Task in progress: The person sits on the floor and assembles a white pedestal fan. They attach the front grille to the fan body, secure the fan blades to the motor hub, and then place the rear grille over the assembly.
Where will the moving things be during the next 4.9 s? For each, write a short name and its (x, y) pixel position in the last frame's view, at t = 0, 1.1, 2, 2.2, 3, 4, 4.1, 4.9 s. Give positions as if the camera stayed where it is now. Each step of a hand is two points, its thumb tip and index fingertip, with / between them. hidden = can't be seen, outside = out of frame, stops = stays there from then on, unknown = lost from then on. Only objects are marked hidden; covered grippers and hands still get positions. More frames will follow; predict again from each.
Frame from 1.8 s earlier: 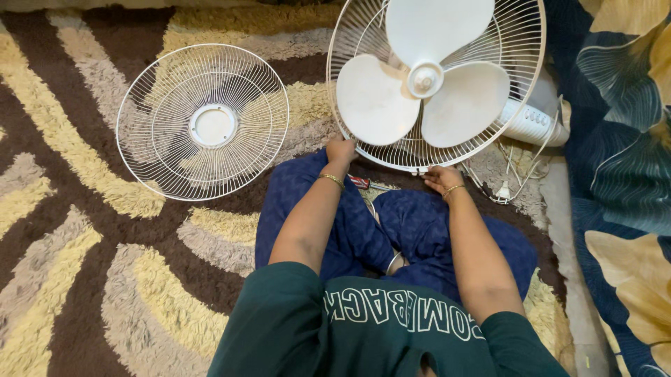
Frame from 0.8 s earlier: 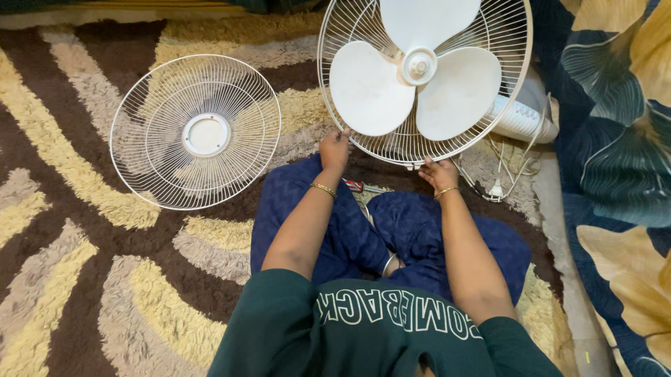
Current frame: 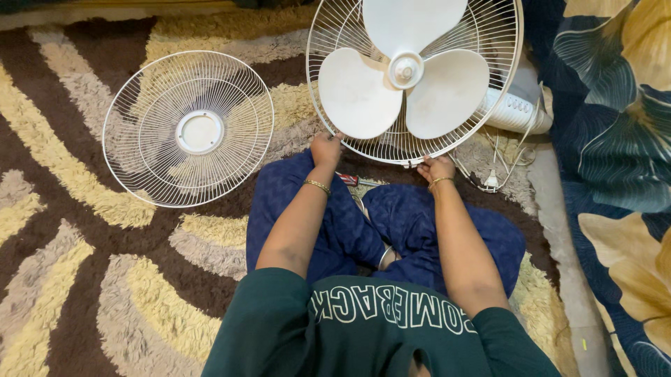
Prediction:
white three-blade fan with rear grille: (406, 71) (407, 72) (401, 85) (401, 82) (395, 70) (381, 61) stops
thin white grille retaining ring: (415, 54) (418, 61) (409, 71) stops
left hand: (341, 134)/(338, 138) (340, 137)/(333, 139) (318, 127)/(315, 123) (320, 118)/(303, 109) (304, 83)/(298, 79) (303, 76)/(302, 79) stops
right hand: (424, 153)/(423, 151) (424, 155)/(425, 153) (456, 141)/(449, 144) (458, 136)/(468, 128) (499, 25)/(507, 16) outside outside outside

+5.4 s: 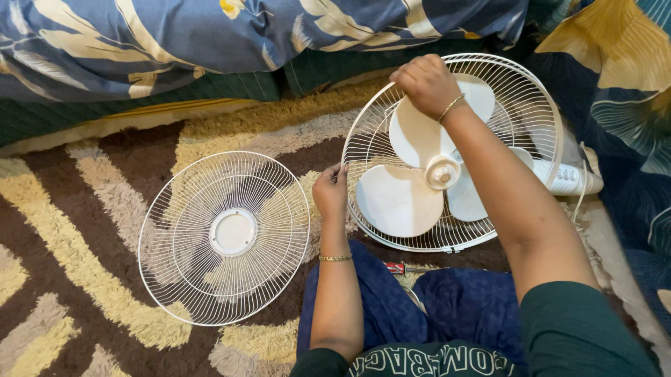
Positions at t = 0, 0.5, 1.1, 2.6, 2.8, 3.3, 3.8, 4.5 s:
white three-blade fan with rear grille: (442, 174) (444, 174) (443, 173) (425, 171) (424, 167) (439, 162) stops
thin white grille retaining ring: (452, 154) (452, 154) (452, 147) (434, 157) (433, 156) (447, 163) (457, 207) (457, 207)
left hand: (346, 168)/(341, 167) (347, 166)/(341, 164) (347, 164)/(342, 161) (332, 173)/(326, 163) (336, 187)/(316, 171) outside outside outside
right hand: (401, 84)/(396, 80) (425, 72)/(425, 67) (493, 52)/(485, 45) (510, 205)/(509, 207) (495, 212)/(498, 216) (504, 221)/(498, 222) (530, 207)/(524, 202) (510, 274)/(496, 261)

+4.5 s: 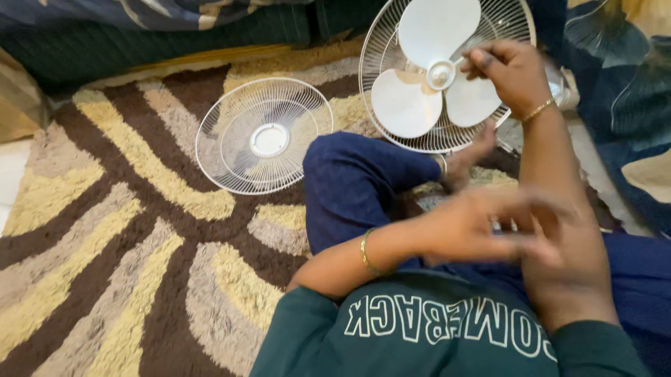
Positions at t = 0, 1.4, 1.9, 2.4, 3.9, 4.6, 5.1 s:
white three-blade fan with rear grille: (441, 74) (441, 74) (435, 71) (438, 69) (448, 56) stops
thin white grille retaining ring: (447, 63) (437, 69) (430, 68) (432, 65) (434, 64) (440, 62) (442, 63)
left hand: (537, 258)/(556, 224) (361, 93)/(347, 91) (362, 98)/(354, 97) (360, 93)/(355, 95) outside outside outside
right hand: (477, 50)/(469, 51) (516, 80)/(529, 88) (518, 86)/(524, 86) (525, 77)/(527, 81) (536, 30)/(545, 18) stops

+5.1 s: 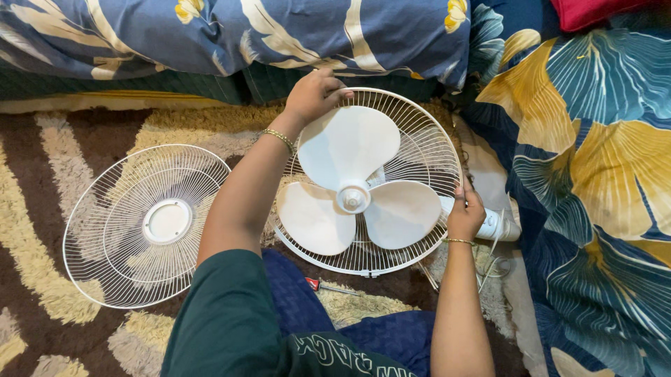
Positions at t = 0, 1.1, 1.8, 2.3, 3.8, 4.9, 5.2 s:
white three-blade fan with rear grille: (353, 198) (355, 198) (355, 198) (354, 200) (354, 197) (361, 200) (364, 188)
left hand: (349, 95)/(339, 93) (279, 141)/(281, 129) (281, 135)/(283, 137) (277, 140)/(277, 140) (272, 175)/(280, 174) (273, 177)/(276, 173) (279, 186)/(280, 187)
right hand: (458, 188)/(464, 176) (461, 188)/(465, 176) (460, 187)/(463, 175) (460, 188)/(463, 176) (406, 99)/(408, 97) (466, 195)/(469, 186) (461, 205)/(461, 198)

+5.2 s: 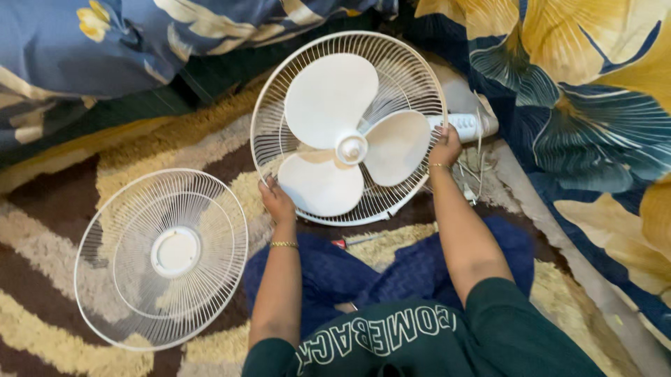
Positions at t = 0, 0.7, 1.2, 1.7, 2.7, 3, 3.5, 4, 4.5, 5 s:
white three-blade fan with rear grille: (351, 149) (349, 145) (346, 137) (348, 137) (357, 132) (357, 135) (355, 135) (357, 131) (357, 135) (355, 146)
thin white grille retaining ring: (349, 129) (348, 124) (346, 119) (348, 119) (352, 115) (359, 116) (357, 117) (359, 116) (359, 117) (354, 124)
left hand: (270, 179)/(271, 180) (289, 196)/(286, 197) (324, 212)/(320, 207) (325, 214)/(325, 209) (338, 214)/(336, 206) (333, 210)/(334, 204) (329, 208)/(329, 204) (330, 209)/(329, 203) (330, 209)/(328, 202) (318, 210)/(311, 203)
right hand: (445, 128)/(442, 122) (446, 140)/(442, 134) (406, 182)/(404, 183) (409, 181)/(406, 180) (396, 194)/(400, 191) (405, 186)/(403, 188) (404, 185)/(404, 184) (407, 181)/(404, 180) (439, 162)/(430, 161) (449, 120)/(446, 120)

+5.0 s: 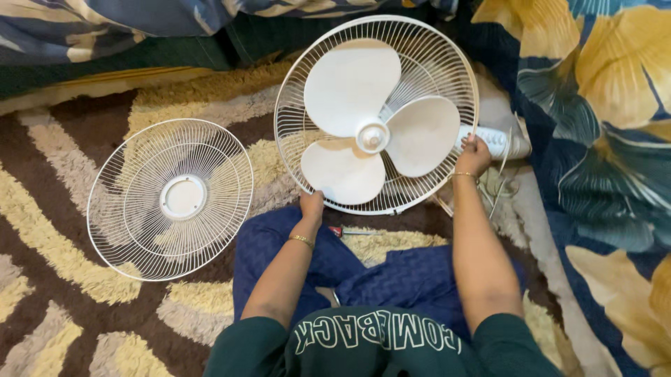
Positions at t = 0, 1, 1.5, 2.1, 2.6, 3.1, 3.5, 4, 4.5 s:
white three-blade fan with rear grille: (372, 137) (378, 147) (377, 149) (377, 149) (377, 151) stops
thin white grille retaining ring: (376, 115) (384, 131) (384, 131) (383, 133) (382, 133) (382, 133) (379, 135) (379, 137) (374, 136)
left hand: (321, 191)/(316, 183) (313, 65)/(314, 55) (334, 47)/(327, 57) (402, 35)/(396, 34) (402, 29)/(395, 32) (436, 52)/(426, 48) (447, 52)/(442, 55) (447, 63)/(442, 60) (449, 67)/(441, 59)
right hand: (472, 133)/(469, 132) (484, 119)/(486, 113) (484, 118)/(484, 112) (483, 119)/(484, 114) (483, 119)/(483, 112) (484, 119)/(483, 114) (482, 119)/(482, 113) (480, 97)/(479, 91) (468, 76)/(467, 80)

